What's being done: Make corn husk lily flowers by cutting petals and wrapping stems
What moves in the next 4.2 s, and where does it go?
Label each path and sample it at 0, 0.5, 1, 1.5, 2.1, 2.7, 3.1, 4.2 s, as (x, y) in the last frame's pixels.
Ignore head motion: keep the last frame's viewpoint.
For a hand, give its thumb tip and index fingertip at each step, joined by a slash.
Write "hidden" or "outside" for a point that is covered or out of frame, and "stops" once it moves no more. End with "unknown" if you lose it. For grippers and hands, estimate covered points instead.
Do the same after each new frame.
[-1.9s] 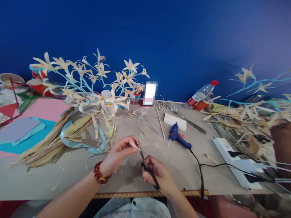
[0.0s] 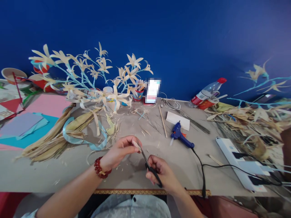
black-handled scissors: (150, 167) (150, 167) (152, 168) (152, 168) (153, 167) (155, 165) (157, 153) (156, 159)
small corn husk petal: (136, 145) (136, 145) (137, 148) (137, 149) (137, 149) (137, 150) (138, 147) (141, 140)
left hand: (140, 149)/(137, 148) (140, 150)/(137, 148) (142, 152)/(138, 153) (142, 154)/(138, 154) (143, 154)/(142, 154) (142, 155)/(141, 154) (142, 151)/(139, 151) (140, 142)/(140, 142)
right hand: (147, 174)/(151, 170) (147, 175)/(152, 170) (150, 177)/(154, 170) (148, 176)/(155, 170) (150, 175)/(156, 170) (151, 171)/(160, 167) (156, 156)/(163, 155) (145, 139)/(144, 142)

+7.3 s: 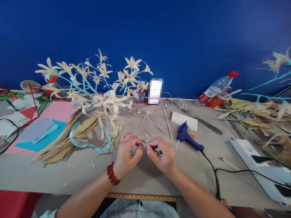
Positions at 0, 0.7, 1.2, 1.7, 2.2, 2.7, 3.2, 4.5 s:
right hand: (149, 146)/(148, 149) (147, 146)/(146, 148) (146, 146)/(146, 149) (147, 145)/(147, 148) (147, 146)/(147, 148) (145, 147)/(146, 149) (146, 147)/(146, 149) (151, 143)/(148, 141)

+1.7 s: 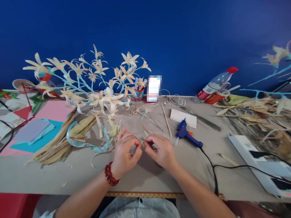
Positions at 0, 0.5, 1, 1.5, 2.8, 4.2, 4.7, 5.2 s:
small corn husk petal: (142, 143) (142, 143) (142, 143) (142, 143) (144, 142) (142, 143) (143, 146) (144, 149)
left hand: (139, 145)/(141, 150) (139, 145)/(140, 149) (140, 145)/(141, 149) (140, 145)/(140, 149) (138, 144)/(139, 149) (138, 141)/(142, 142) (142, 144)/(141, 149) (141, 146)/(141, 150)
right hand: (147, 144)/(146, 146) (146, 144)/(146, 146) (145, 145)/(145, 148) (145, 145)/(145, 148) (150, 142)/(148, 139) (146, 143)/(145, 144) (146, 147)/(146, 147) (151, 147)/(150, 148)

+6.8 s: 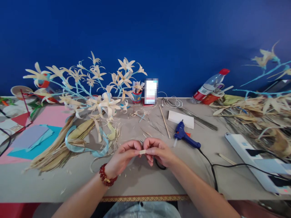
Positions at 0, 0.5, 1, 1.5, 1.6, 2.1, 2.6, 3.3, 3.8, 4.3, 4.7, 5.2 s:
black-handled scissors: (160, 165) (160, 165) (160, 165) (160, 165) (160, 165) (160, 165) (160, 165) (160, 165) (160, 165) (156, 157) (158, 155) (171, 161)
small corn husk petal: (142, 152) (142, 151) (142, 153) (143, 153) (142, 153) (133, 122) (135, 116) hidden hidden hidden hidden hidden
long corn husk strip: (98, 130) (98, 130) (98, 130) (98, 130) (98, 130) (98, 130) (98, 130) (98, 130) (98, 130) (95, 126) (87, 135) (138, 146)
left hand: (140, 151)/(139, 152) (137, 146)/(140, 148) (141, 150)/(139, 153) (141, 151)/(139, 154) (140, 150)/(138, 152) (132, 123)/(132, 124) (134, 117)/(135, 118) (98, 140)/(102, 137) (132, 160)/(136, 156) (101, 134)/(97, 127) (91, 144)/(88, 137) (137, 171)/(137, 166)
right hand: (145, 151)/(146, 151) (146, 151)/(147, 151) (144, 151)/(146, 152) (145, 150)/(146, 151) (148, 146)/(149, 147) (147, 140)/(148, 143) (149, 139)/(150, 142) (152, 133)/(151, 133) (154, 143)/(150, 142) (154, 157)/(151, 157) (154, 160)/(151, 162) (140, 164)/(141, 167)

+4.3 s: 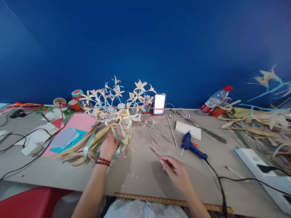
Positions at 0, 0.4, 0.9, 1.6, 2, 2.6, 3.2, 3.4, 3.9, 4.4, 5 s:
black-handled scissors: (164, 161) (166, 159) (174, 159) stops
long corn husk strip: (113, 131) (109, 138) (149, 151) (152, 161) (152, 163) (151, 165) (151, 166) (151, 165) (152, 166) (151, 166) (146, 168)
left hand: (117, 139)/(114, 133) (112, 146)/(110, 140) (148, 171)/(148, 168) (150, 163)/(149, 167) (150, 164)/(148, 168) (151, 166)/(155, 170) (150, 163)/(149, 169) (151, 163)/(150, 168) (150, 165)/(150, 172) (149, 165)/(148, 171) (142, 161)/(143, 163)
right hand: (162, 161)/(159, 161) (162, 164)/(160, 166) (150, 166)/(151, 169) (153, 164)/(156, 166) (153, 165)/(155, 166) (152, 164)/(152, 166) (154, 161)/(158, 167) (153, 163)/(155, 166) (153, 167)/(157, 169) (153, 167)/(155, 169) (156, 167)/(160, 169)

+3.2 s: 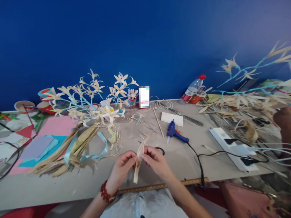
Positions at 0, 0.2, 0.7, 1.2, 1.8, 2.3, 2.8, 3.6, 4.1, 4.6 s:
long corn husk strip: (139, 159) (139, 158) (139, 160) (138, 159) (134, 163) (123, 171) (113, 159) (136, 155) (142, 157) (145, 153)
torn corn husk strip: hidden hidden hidden hidden (146, 156) (145, 145) hidden hidden hidden hidden
left hand: (138, 157)/(137, 163) (138, 157)/(138, 161) (138, 158)/(138, 165) (136, 159)/(136, 164) (130, 156)/(131, 158) (123, 167)/(125, 175) (114, 157)/(115, 165) (133, 152)/(133, 157) (142, 153)/(139, 159) (143, 155)/(142, 160)
right hand: (141, 154)/(145, 159) (141, 156)/(143, 159) (141, 160)/(145, 161) (141, 160)/(143, 161) (144, 159)/(147, 161) (146, 144)/(147, 147) (120, 149)/(117, 157) (144, 161)/(144, 164) (144, 155)/(145, 156) (147, 149)/(149, 152)

